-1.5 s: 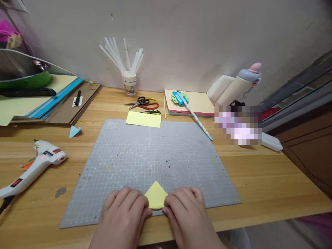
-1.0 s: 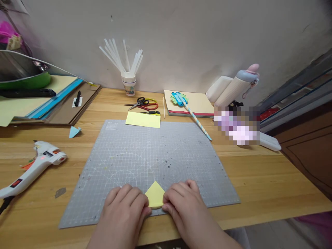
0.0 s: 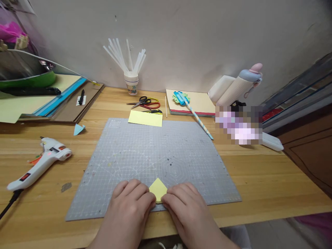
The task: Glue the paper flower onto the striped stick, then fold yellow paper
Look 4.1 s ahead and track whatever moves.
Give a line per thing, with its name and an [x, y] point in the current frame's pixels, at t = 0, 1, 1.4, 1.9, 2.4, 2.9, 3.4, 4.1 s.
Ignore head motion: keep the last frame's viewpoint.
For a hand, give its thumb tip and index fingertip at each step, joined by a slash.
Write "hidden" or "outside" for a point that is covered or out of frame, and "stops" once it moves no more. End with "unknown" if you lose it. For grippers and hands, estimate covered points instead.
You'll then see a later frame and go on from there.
pleated yellow paper: [158, 192] [157, 190] [156, 190] [158, 193] [157, 194] [163, 192] [154, 181] [158, 182]
left hand: [154, 200]/[154, 207] [151, 218]/[160, 204] [151, 227]/[160, 209] [136, 232]/[152, 210] unknown
right hand: [170, 201]/[163, 206] [169, 202]/[161, 200] [159, 229]/[159, 198] [179, 223]/[175, 195] [180, 223]/[175, 194] [195, 221]/[193, 201] [170, 194]/[165, 185] [170, 192]/[167, 187]

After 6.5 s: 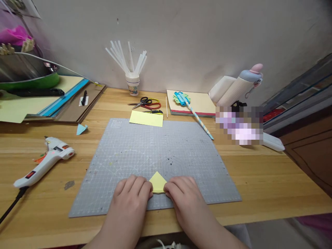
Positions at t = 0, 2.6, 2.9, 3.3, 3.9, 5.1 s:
pleated yellow paper: [158, 185] [152, 192] [155, 193] [157, 193] [161, 191] [154, 193]
left hand: [145, 190]/[150, 194] [140, 204]/[141, 196] [144, 202]/[145, 205] [143, 202]/[141, 203] [153, 199]/[155, 205] [141, 199]/[139, 205]
right hand: [173, 192]/[165, 196] [162, 195]/[158, 203] [166, 197]/[163, 204] [177, 195]/[175, 201] [176, 194]/[172, 200] [174, 210]/[163, 204]

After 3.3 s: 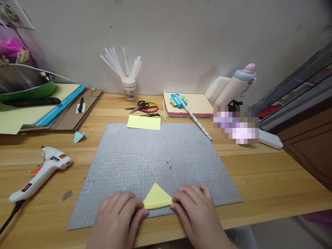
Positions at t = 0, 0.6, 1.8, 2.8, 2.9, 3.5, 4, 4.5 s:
left hand: [143, 209]/[141, 210] [153, 205]/[155, 211] [141, 206]/[139, 212] [148, 197]/[151, 203] [151, 207]/[153, 207] [149, 213]/[147, 213] [149, 203]/[146, 211] [150, 206]/[146, 210]
right hand: [177, 199]/[175, 206] [176, 198]/[173, 205] [174, 216]/[163, 211] outside/[153, 218] [165, 239]/[158, 215] [169, 208]/[168, 214] [165, 201]/[169, 210] [164, 205]/[169, 205]

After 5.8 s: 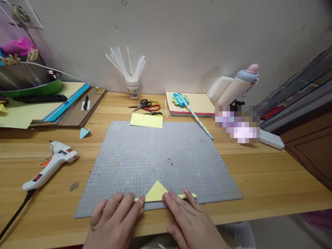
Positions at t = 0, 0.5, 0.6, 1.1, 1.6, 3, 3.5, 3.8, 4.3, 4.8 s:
pleated yellow paper: [157, 194] [157, 194] [158, 194] [167, 188] [152, 176] [160, 176] [161, 180] stops
right hand: [173, 218]/[165, 194] [190, 216]/[184, 193] [189, 216]/[183, 194] [208, 217]/[203, 205] [170, 187]/[163, 180] [168, 183]/[164, 188] [171, 188]/[164, 193] [170, 186]/[164, 192] [174, 188]/[167, 192] [173, 184]/[174, 190]

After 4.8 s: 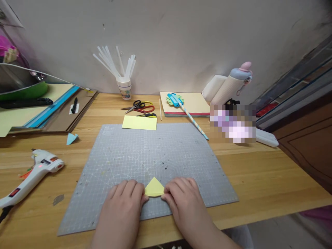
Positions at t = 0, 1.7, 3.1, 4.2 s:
left hand: [143, 193]/[143, 199] [144, 193]/[146, 201] [143, 200]/[145, 205] [141, 195]/[141, 201]

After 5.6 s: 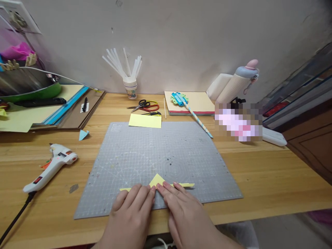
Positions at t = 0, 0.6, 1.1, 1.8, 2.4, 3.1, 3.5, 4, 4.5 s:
pleated yellow paper: [157, 183] [157, 185] [165, 184] [153, 181] [157, 179] [157, 180] [157, 181] [157, 182] [159, 186]
left hand: [144, 204]/[156, 191] [117, 208]/[130, 194] [157, 186]/[159, 192] [163, 209]/[161, 208] [150, 187]/[154, 186] [152, 187]/[154, 190] [150, 185]/[153, 191] [146, 185]/[147, 191] [148, 187]/[148, 192]
right hand: [176, 214]/[158, 189] [190, 209]/[170, 187] [189, 212]/[180, 200] [173, 188]/[166, 183] [166, 187]/[160, 184] [164, 185]/[160, 189] [165, 184]/[161, 189] [168, 184]/[166, 189] [176, 188]/[172, 194]

